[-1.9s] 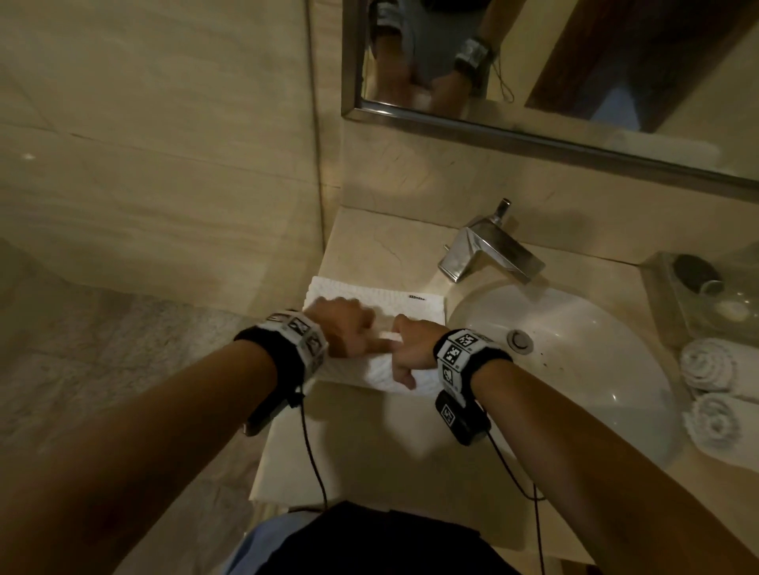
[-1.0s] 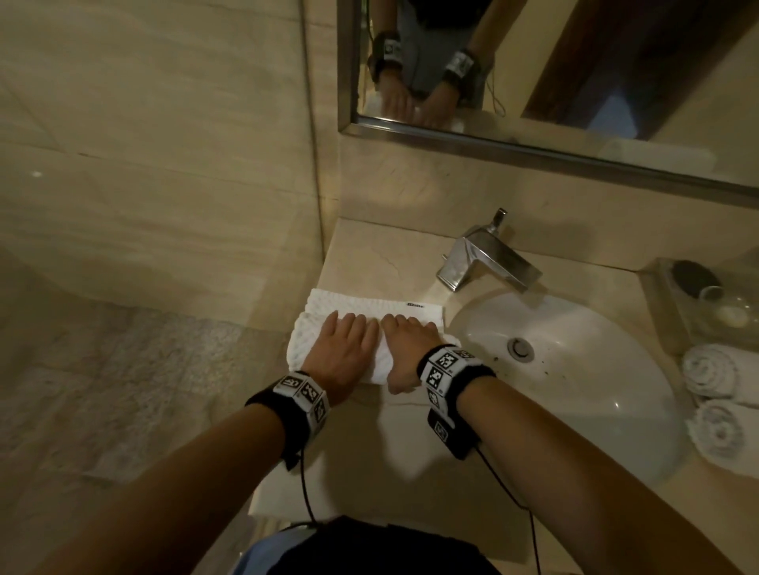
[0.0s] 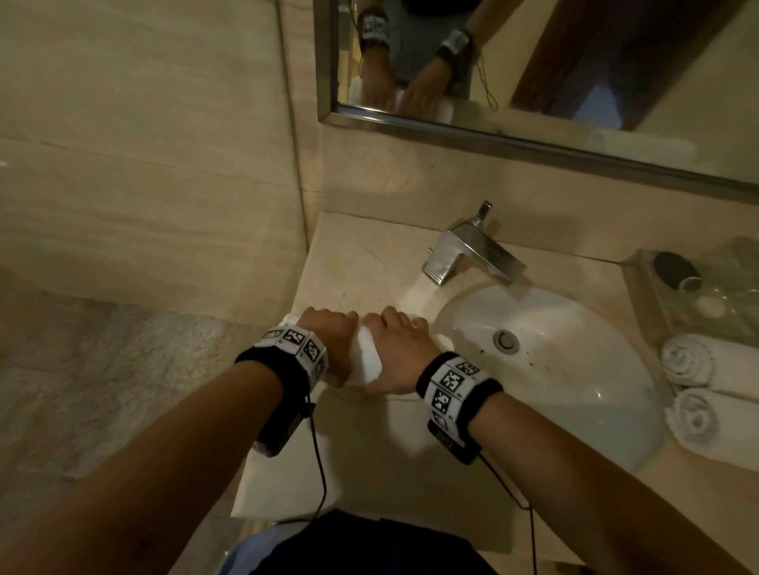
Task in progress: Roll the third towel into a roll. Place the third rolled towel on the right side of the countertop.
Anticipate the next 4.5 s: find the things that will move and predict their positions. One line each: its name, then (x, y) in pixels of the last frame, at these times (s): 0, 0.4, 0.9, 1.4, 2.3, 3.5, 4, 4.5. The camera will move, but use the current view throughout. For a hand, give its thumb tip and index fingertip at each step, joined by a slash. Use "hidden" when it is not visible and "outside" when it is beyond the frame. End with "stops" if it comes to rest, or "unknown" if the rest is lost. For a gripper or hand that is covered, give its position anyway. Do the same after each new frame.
white towel: (363, 353) (350, 343) (370, 335) (364, 322) (359, 292) (357, 226) (356, 225) (351, 217)
left hand: (336, 378)/(346, 330) (357, 366)/(333, 310) (334, 285)/(304, 298) (318, 298)/(285, 310) (319, 251)/(290, 274) (328, 194)/(319, 227) (345, 201)/(345, 214) (362, 245)/(361, 256)
right hand: (365, 393)/(369, 325) (375, 374)/(374, 327) (389, 336)/(409, 310) (412, 294)/(432, 310) (401, 275)/(413, 284) (403, 210)/(431, 232) (406, 219)/(411, 222) (425, 245)/(427, 230)

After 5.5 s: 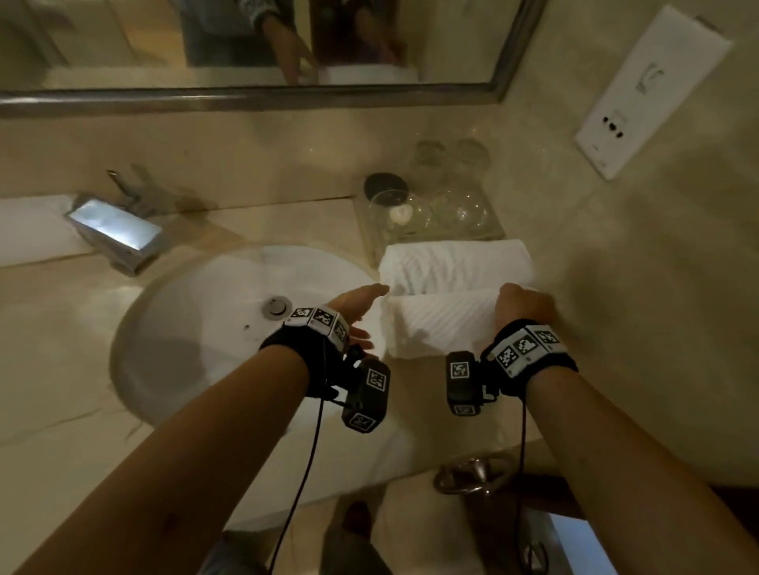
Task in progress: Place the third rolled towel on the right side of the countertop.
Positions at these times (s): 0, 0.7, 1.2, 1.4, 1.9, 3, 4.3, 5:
white towel: (448, 324) (452, 334) (319, 328) (216, 330) (12, 305) outside hidden outside
white towel: (457, 267) (457, 267) (457, 267) (457, 267) (457, 267) (457, 267) (447, 275) (449, 281)
left hand: (396, 289)/(369, 313) (405, 296)/(390, 317) (249, 302)/(249, 323) (117, 307)/(108, 332) outside outside (420, 246)/(397, 268) (407, 250)/(405, 278)
right hand: (508, 293)/(517, 301) (508, 313)/(505, 319) (377, 294)/(378, 305) (272, 295)/(267, 309) (31, 270)/(32, 279) (83, 256)/(89, 270) (498, 226)/(502, 273) (490, 257)/(498, 276)

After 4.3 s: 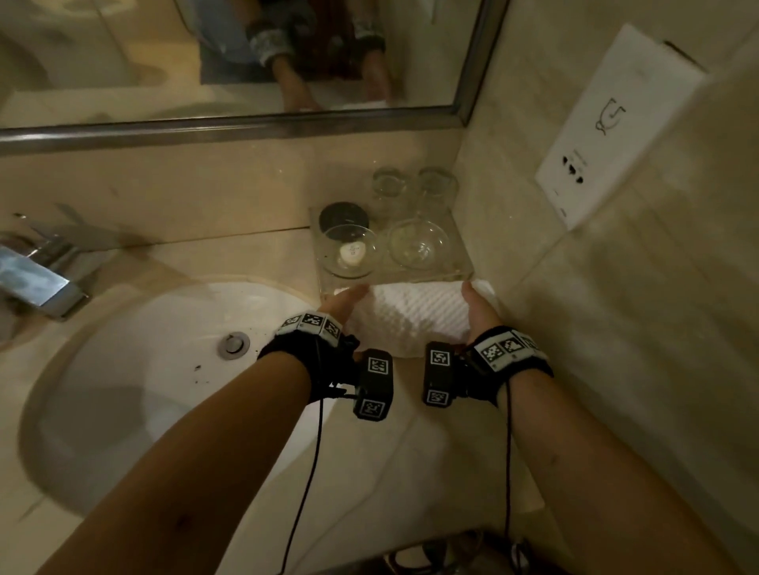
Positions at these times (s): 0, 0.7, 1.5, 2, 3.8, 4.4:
white towel: (413, 317) (404, 332) (289, 371) outside outside outside
left hand: (375, 289)/(358, 308) (345, 306)/(345, 336) (198, 353)/(214, 377) outside outside outside
right hand: (459, 271)/(472, 317) (445, 310)/(460, 326) (347, 357)/(349, 354) outside/(2, 388) outside outside

